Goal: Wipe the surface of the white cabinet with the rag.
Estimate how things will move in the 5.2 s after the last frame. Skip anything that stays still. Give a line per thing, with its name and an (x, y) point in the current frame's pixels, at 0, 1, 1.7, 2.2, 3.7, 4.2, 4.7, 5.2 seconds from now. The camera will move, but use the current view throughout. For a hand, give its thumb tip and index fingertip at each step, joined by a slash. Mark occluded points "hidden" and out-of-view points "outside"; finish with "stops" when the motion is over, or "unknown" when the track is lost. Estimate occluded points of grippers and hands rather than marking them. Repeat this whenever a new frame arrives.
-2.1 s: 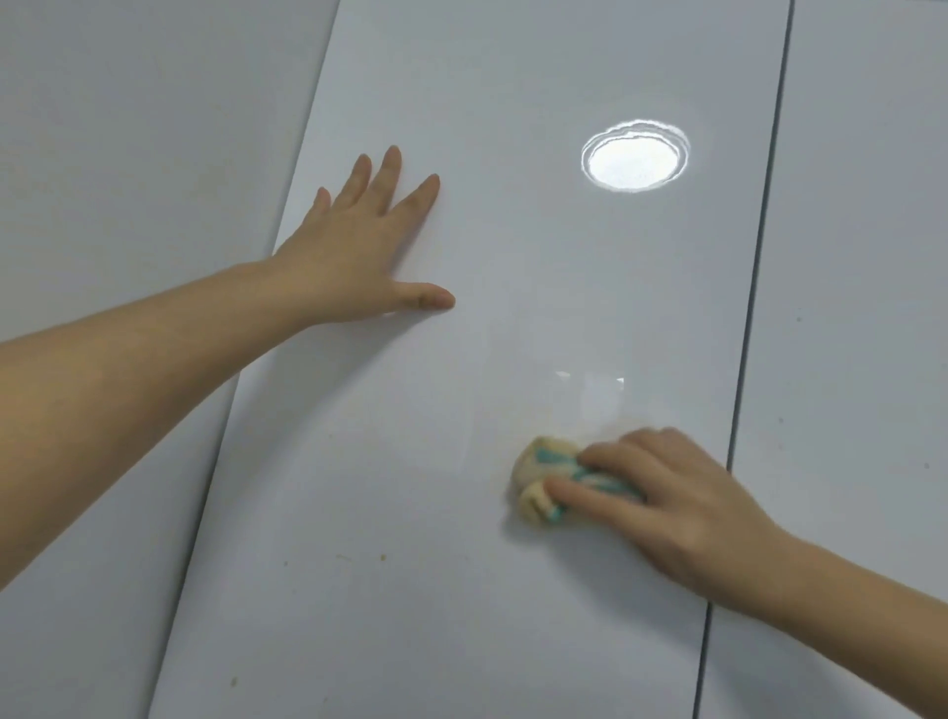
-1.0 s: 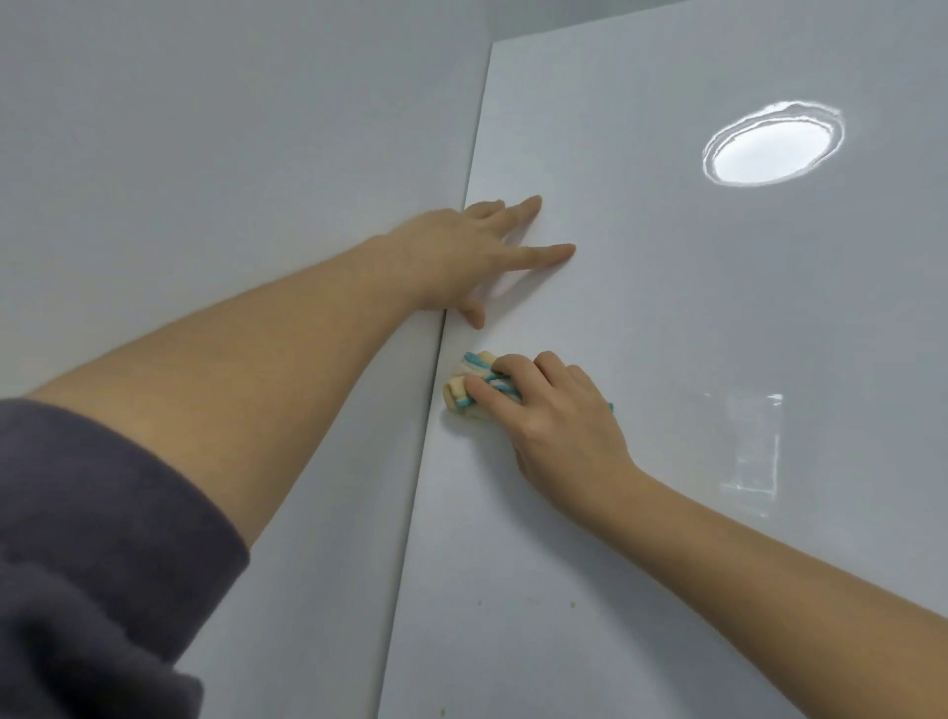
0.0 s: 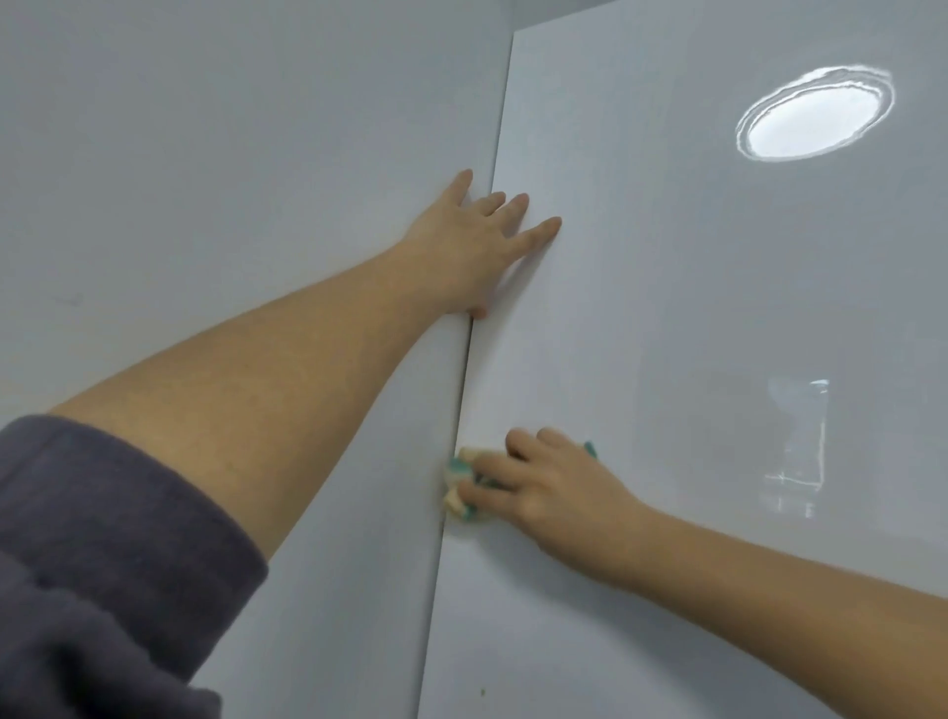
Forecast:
cream rag with teal trim: (486, 479) (620, 540) (694, 545) (818, 606) (644, 535) (543, 630) (487, 574) (483, 531)
left hand: (484, 304)/(551, 210) (559, 398)/(551, 279) (588, 415)/(548, 295) (605, 459)/(559, 335) (568, 460)/(534, 344) (535, 440)/(507, 339) (531, 424)/(509, 340) (528, 434)/(509, 343)
right hand: (508, 484)/(476, 485) (663, 525)/(602, 531) (758, 546)/(689, 536) (899, 611)/(803, 586) (694, 546)/(636, 519) (575, 616)/(534, 609) (532, 556)/(489, 559) (533, 517)/(488, 523)

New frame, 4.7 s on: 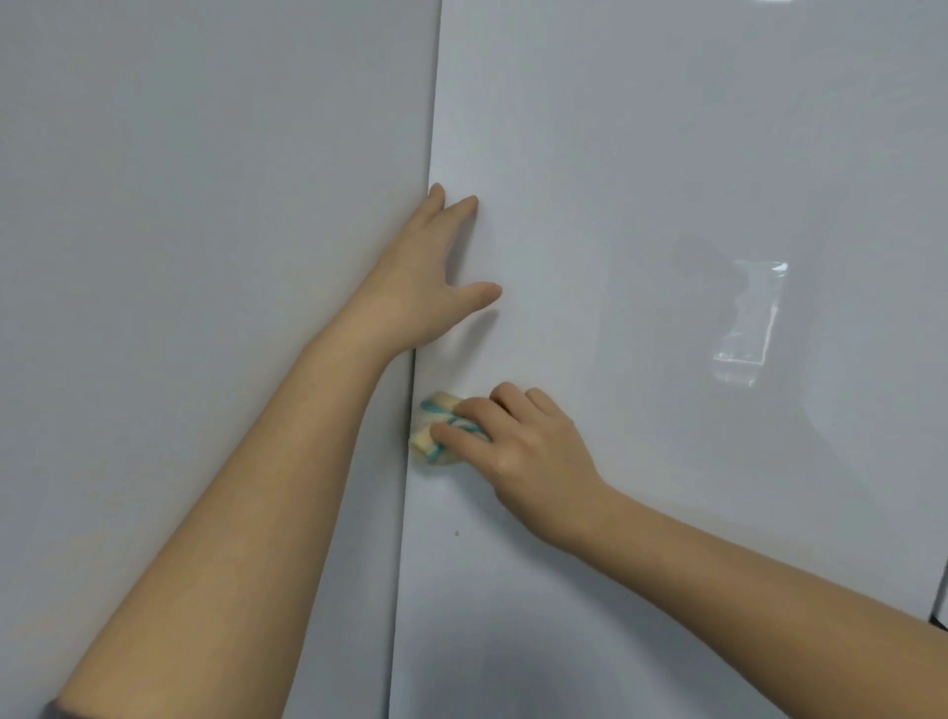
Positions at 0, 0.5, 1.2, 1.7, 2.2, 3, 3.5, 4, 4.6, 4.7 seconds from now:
cream rag with teal trim: (455, 427) (449, 388) (549, 457) (676, 453) (773, 553) (642, 546) (529, 598) (459, 583) (428, 554) (465, 621)
left hand: (496, 280)/(470, 188) (492, 291)/(470, 193) (518, 328)/(488, 236) (574, 402)/(535, 303) (585, 413)/(540, 311) (549, 404)/(509, 307) (496, 407)/(460, 311) (478, 402)/(454, 308) (473, 401)/(452, 310) (472, 406)/(451, 315)
right hand: (498, 407)/(457, 416) (498, 369)/(454, 383) (597, 441)/(550, 446) (739, 454)/(681, 439) (842, 580)/(772, 543) (684, 556)/(634, 540) (557, 590)/(518, 589) (488, 582)/(452, 581) (454, 558)/(428, 553) (480, 618)/(458, 614)

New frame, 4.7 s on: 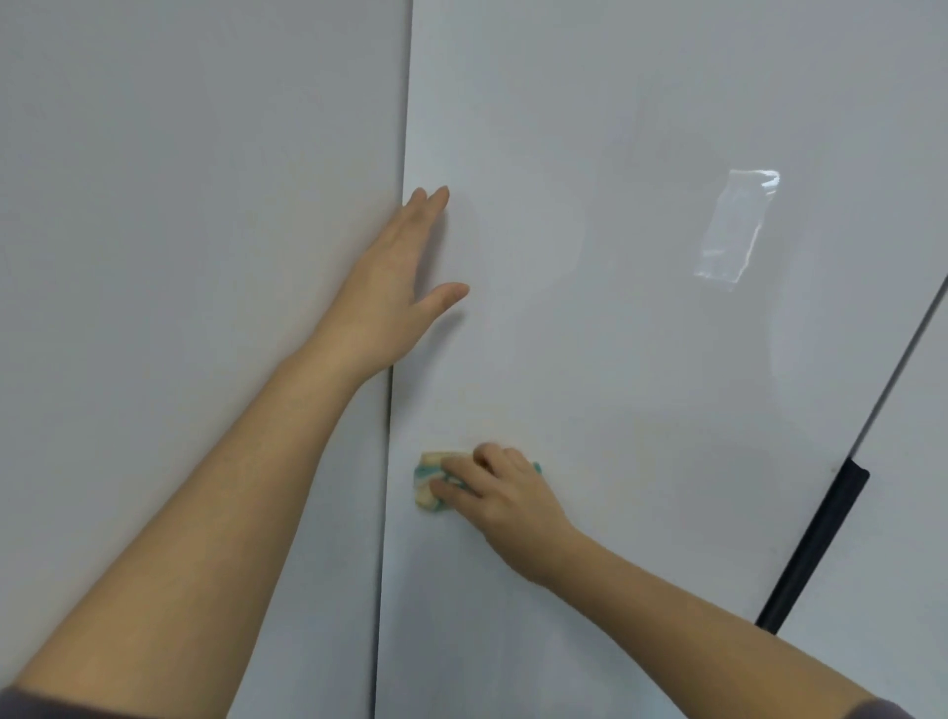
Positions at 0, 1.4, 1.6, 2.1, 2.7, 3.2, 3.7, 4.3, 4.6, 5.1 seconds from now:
cream rag with teal trim: (452, 480) (710, 460) (687, 532) (800, 515) (708, 615) (566, 600) (563, 592) (420, 447) (401, 423) (416, 430)
left hand: (460, 282)/(438, 185) (576, 391)/(537, 311) (573, 398)/(535, 315) (657, 460)/(635, 417) (667, 534)/(678, 532) (539, 512)/(553, 526) (539, 552)/(550, 551) (414, 440)/(388, 394) (388, 420)/(378, 391) (402, 426)/(391, 394)
right hand: (464, 477)/(445, 475) (753, 455)/(720, 446) (728, 526)/(689, 518) (798, 523)/(793, 467) (690, 600)/(638, 596) (591, 607)/(577, 589) (594, 589)/(583, 588) (889, 507)/(906, 468) (874, 475)/(872, 475) (867, 477)/(868, 485)

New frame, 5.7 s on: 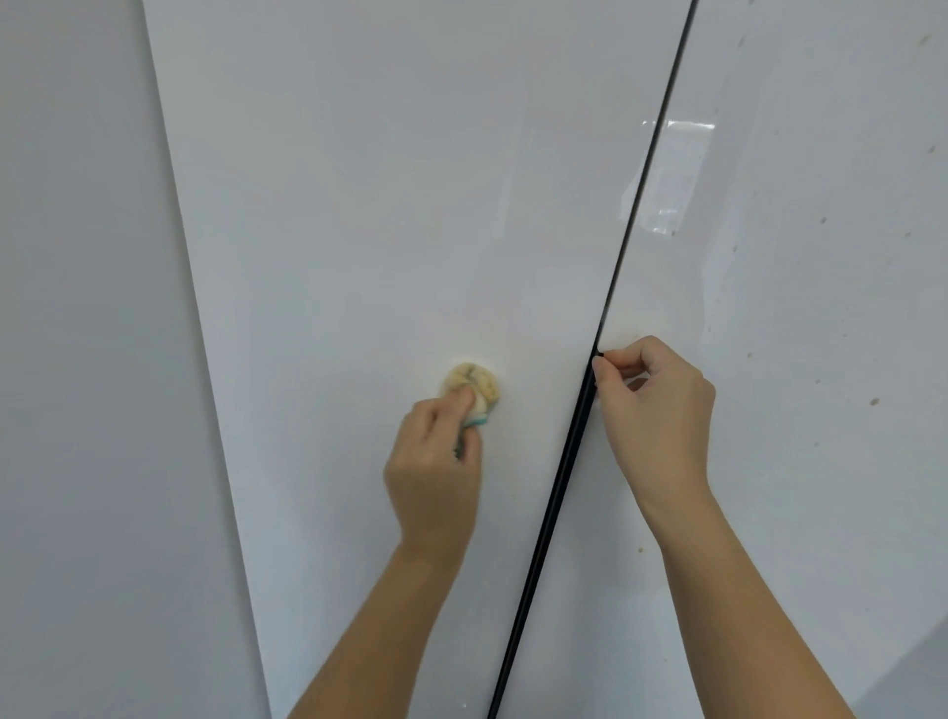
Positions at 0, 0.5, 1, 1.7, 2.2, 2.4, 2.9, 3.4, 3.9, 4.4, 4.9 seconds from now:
cream rag with teal trim: (468, 403) (556, 427) (505, 483) (257, 400) (230, 388) (251, 394) (485, 470) (523, 504) (305, 467) (239, 446) (446, 488)
left hand: (459, 429)/(468, 393) (535, 442)/(557, 424) (503, 480)/(521, 499) (237, 403)/(231, 389) (216, 400)/(213, 364) (243, 408)/(243, 373) (478, 496)/(491, 460) (506, 501)/(520, 494) (285, 467)/(290, 444) (221, 456)/(222, 426) (435, 511)/(448, 482)
right hand: (602, 359)/(598, 371) (605, 360)/(602, 368) (608, 358)/(605, 367) (606, 362)/(599, 370) (604, 361)/(600, 373) (603, 363)/(600, 374) (603, 409)/(594, 402) (584, 429)/(579, 428) (583, 427)/(578, 435) (582, 428)/(578, 439) (574, 461)/(565, 467)

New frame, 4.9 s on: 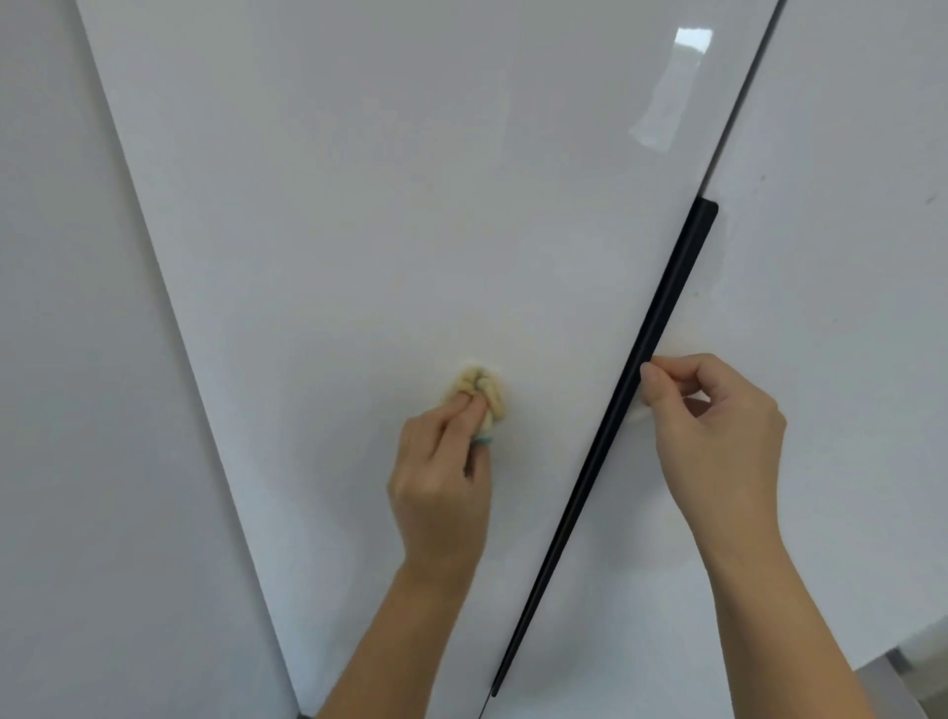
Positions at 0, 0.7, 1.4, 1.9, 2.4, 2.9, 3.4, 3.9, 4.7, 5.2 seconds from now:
cream rag with teal trim: (476, 406) (529, 466) (514, 427) (488, 351) (464, 388) (527, 418) (433, 429) (358, 426) (198, 308) (250, 405)
left hand: (462, 434)/(478, 399) (556, 473)/(575, 468) (532, 433)/(559, 437) (503, 358)/(536, 354) (492, 396)/(514, 393) (552, 429)/(573, 432) (460, 438)/(479, 433) (379, 431)/(397, 422) (195, 327)/(196, 283) (254, 425)/(248, 387)
right hand: (649, 366)/(639, 373) (620, 411)/(613, 434) (621, 408)/(620, 425) (624, 412)/(622, 424) (627, 414)/(621, 425) (619, 405)/(618, 414) (623, 411)/(621, 422) stops

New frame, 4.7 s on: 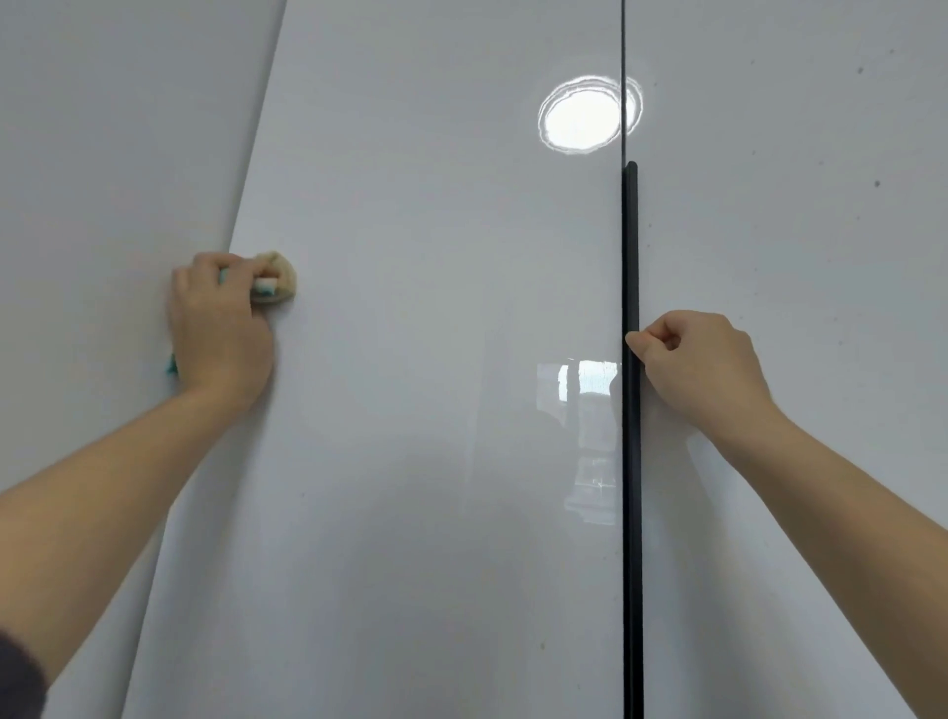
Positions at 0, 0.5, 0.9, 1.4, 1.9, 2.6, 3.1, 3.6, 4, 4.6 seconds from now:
cream rag with teal trim: (244, 293) (250, 401) (325, 483) (335, 568) (413, 317) (270, 265) (236, 404) (300, 352) (227, 570) (241, 532)
left hand: (235, 308)/(253, 275) (243, 430)/(256, 378) (308, 444)/(308, 413) (342, 502)/(326, 448) (143, 460)/(151, 410) (148, 474)/(157, 398) (146, 484)/(139, 401) (140, 484)/(129, 408) (143, 484)/(155, 398) (158, 423)/(213, 354)
right hand: (637, 331)/(639, 355) (642, 332)/(638, 352) (598, 367)/(596, 345) (364, 525)/(368, 505) (387, 322)/(436, 262) (264, 280)/(255, 266) (238, 434)/(204, 409) (312, 367)/(284, 358) (230, 569)/(214, 586) (250, 523)/(231, 538)

